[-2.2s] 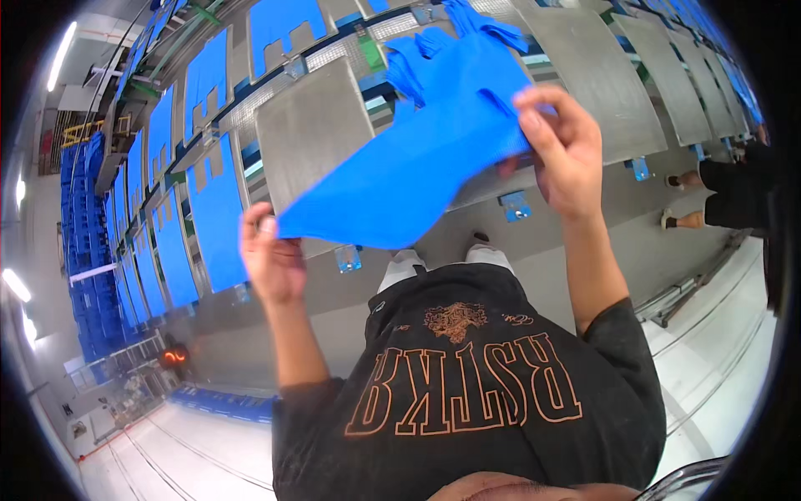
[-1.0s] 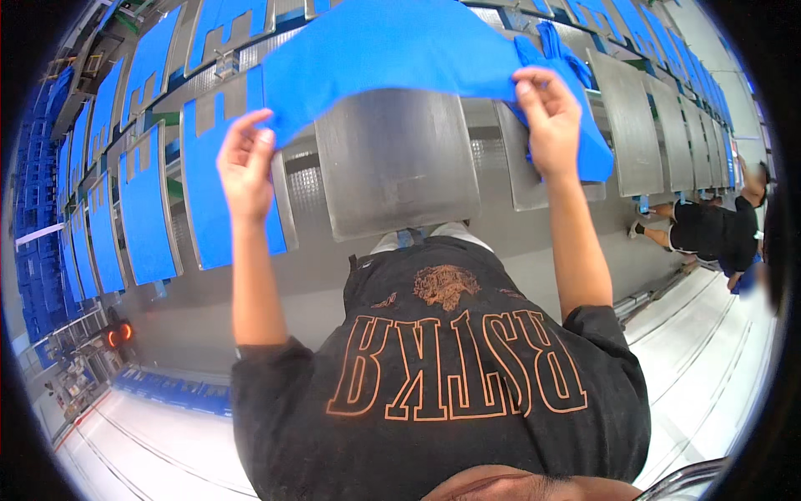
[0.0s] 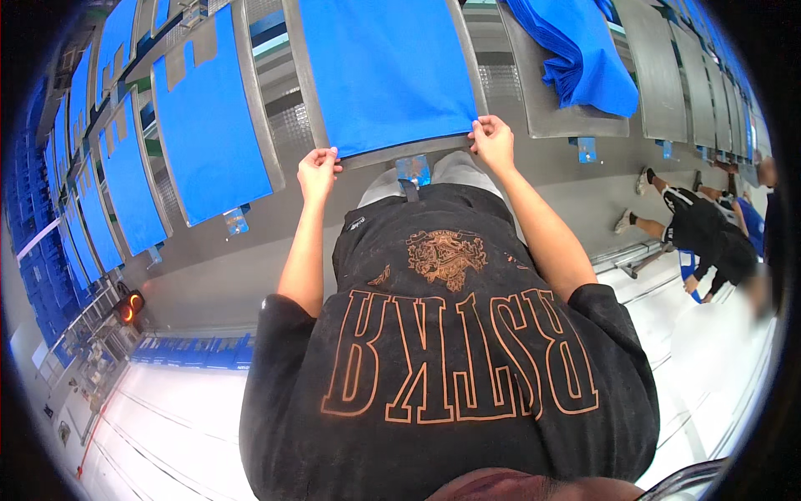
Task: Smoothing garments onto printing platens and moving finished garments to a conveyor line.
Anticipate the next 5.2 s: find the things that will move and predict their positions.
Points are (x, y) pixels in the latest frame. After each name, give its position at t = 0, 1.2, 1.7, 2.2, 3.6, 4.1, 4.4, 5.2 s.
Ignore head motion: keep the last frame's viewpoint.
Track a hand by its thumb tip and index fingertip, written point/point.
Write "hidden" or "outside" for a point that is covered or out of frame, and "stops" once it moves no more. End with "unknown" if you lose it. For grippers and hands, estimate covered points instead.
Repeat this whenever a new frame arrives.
plain blue tote bag: (386, 65) (408, 101) (402, 116) (402, 96) hidden hidden hidden hidden
left hand: (335, 148)/(334, 153) (343, 162)/(337, 163) (341, 164)/(335, 165) (355, 149)/(347, 139) (620, 169)/(625, 135) (709, 246)/(710, 247) (700, 340)/(700, 340) (517, 442)/(519, 444)
right hand: (475, 122)/(475, 121) (475, 135)/(476, 141) (472, 139)/(474, 145) (474, 140)/(483, 128) (633, 218)/(626, 214) (626, 256)/(622, 256) (570, 286)/(564, 286) (472, 325)/(466, 325)

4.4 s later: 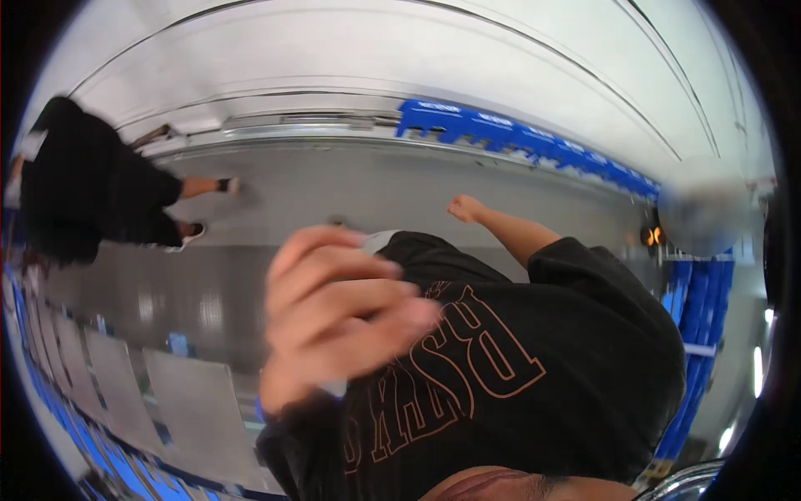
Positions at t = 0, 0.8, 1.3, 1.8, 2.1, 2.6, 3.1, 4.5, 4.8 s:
left hand: (431, 317)/(428, 313) (675, 279)/(677, 273) (689, 306)/(690, 307) (673, 290)/(671, 289) (549, 217)/(543, 214) (528, 248)/(520, 246) (531, 234)/(521, 228) (529, 240)/(522, 234) (522, 224)/(516, 219)
right hand: (452, 214)/(456, 213) (541, 211)/(544, 213) (541, 190)/(539, 190) (530, 182)/(527, 184) (538, 182)/(537, 183) (495, 183)/(494, 186) (495, 170)/(493, 171) (529, 162)/(528, 162) (519, 162)/(514, 162)

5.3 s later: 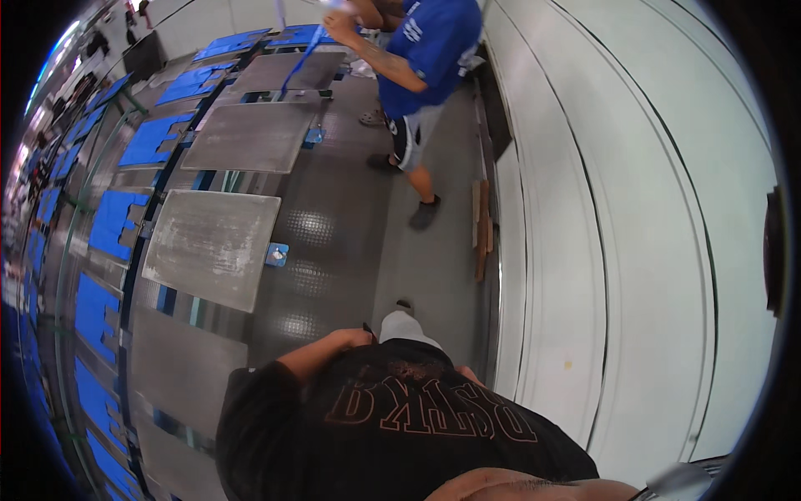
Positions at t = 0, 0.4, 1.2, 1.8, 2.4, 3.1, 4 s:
blue tote bag with white logo: (304, 53) (304, 53) (330, 221) (444, 277) (466, 316) (457, 323) (468, 312)
left hand: (371, 357)/(370, 355) (352, 357)/(352, 354) (265, 219)/(273, 214) (368, 230)/(370, 238) (450, 272)/(451, 279) (427, 266)/(426, 271) (410, 270)/(413, 270)
right hand: (447, 368)/(445, 370) (400, 261)/(409, 229) (391, 290)/(387, 293) (442, 357)/(438, 347) (465, 415)/(463, 402) (464, 388)/(472, 381) (504, 379)/(510, 376)

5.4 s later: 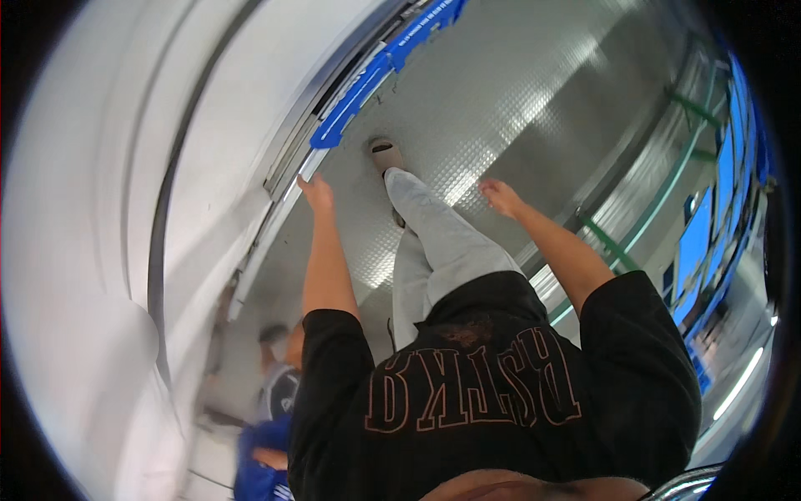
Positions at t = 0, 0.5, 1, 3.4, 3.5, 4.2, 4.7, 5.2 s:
blue tote bag with white logo: hidden (236, 298) (236, 298) (400, 93) (400, 97) (420, 99) (439, 83) (440, 31)
left hand: (319, 175)/(302, 172) (425, 264)/(425, 269) (492, 167)/(488, 161) (344, 113)/(324, 109) (343, 116)/(323, 114) (349, 117)/(310, 96) (362, 117)/(333, 120) (457, 242)/(458, 243)
right hand: (481, 189)/(478, 188) (560, 184)/(561, 190) (541, 86)/(546, 96) (482, 43)/(481, 45) (479, 62)/(480, 62) (484, 101)/(484, 101) (505, 73)/(506, 84) (500, 141)/(504, 142)

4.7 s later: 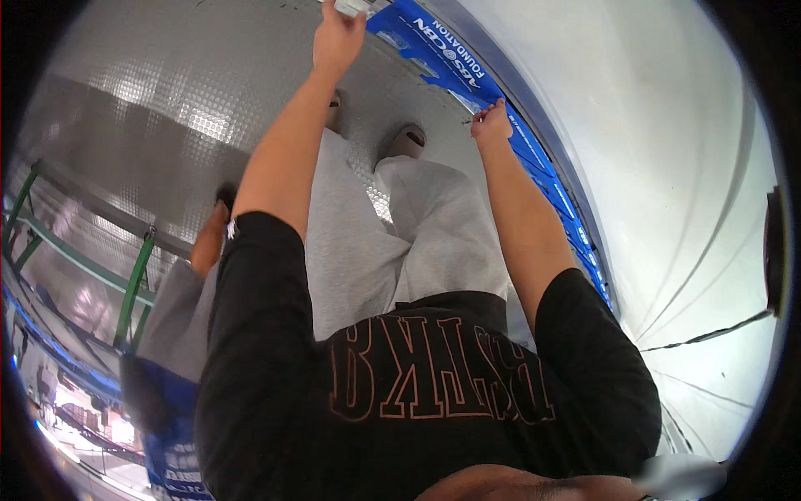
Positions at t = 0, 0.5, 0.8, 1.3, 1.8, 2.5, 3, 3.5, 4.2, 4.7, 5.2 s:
blue tote bag with white logo: (444, 55) (482, 29) (482, 29) (482, 29) (482, 29) hidden hidden hidden hidden hidden hidden
plain blue tote bag: hidden hidden (304, 306) (304, 306) (304, 306) (305, 316) (327, 342) (282, 374) (290, 377) (314, 347) (321, 347)
left hand: (367, 19)/(343, 1) (336, 180)/(336, 182) (365, 185)/(366, 185) (397, 345)/(400, 344) (381, 397)/(374, 400) (346, 370)/(346, 361) (356, 426)/(355, 417) (309, 455)/(307, 450) (335, 425)/(334, 417) (350, 378)/(354, 376) (355, 370)/(358, 367)
right hand: (502, 99)/(494, 105) (443, 135)/(445, 139) (506, 103)/(506, 112) (479, 293)/(486, 295) (388, 382)/(388, 377) (346, 364)/(349, 356) (310, 409)/(311, 405) (271, 453)/(274, 449) (292, 422)/(290, 418) (311, 363)/(311, 360) (321, 349)/(315, 344)

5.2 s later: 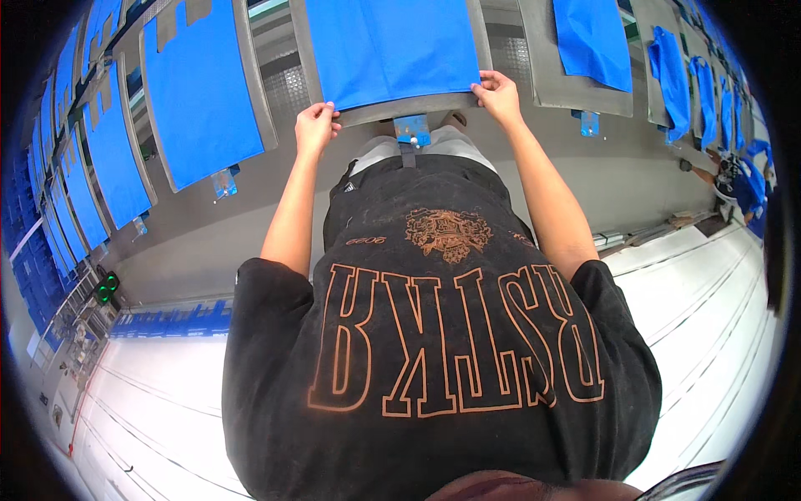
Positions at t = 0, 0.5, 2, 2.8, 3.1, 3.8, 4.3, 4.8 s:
plain blue tote bag: (393, 43) (397, 49) (410, 5) stops
plain blue tote bag: (592, 38) (592, 38) (592, 38) (592, 38) (592, 38) (604, 19) outside hidden
left hand: (335, 102)/(335, 109) (336, 113)/(334, 117) (389, 82)/(380, 51) (384, 40)/(363, 10) (493, 69)/(481, 58) (535, 37)/(514, 18) unknown
right hand: (470, 84)/(475, 76) (474, 91)/(483, 89) (424, 91)/(437, 51) (607, 110)/(616, 110) (612, 91)/(608, 92) (653, 69)/(651, 61) unknown

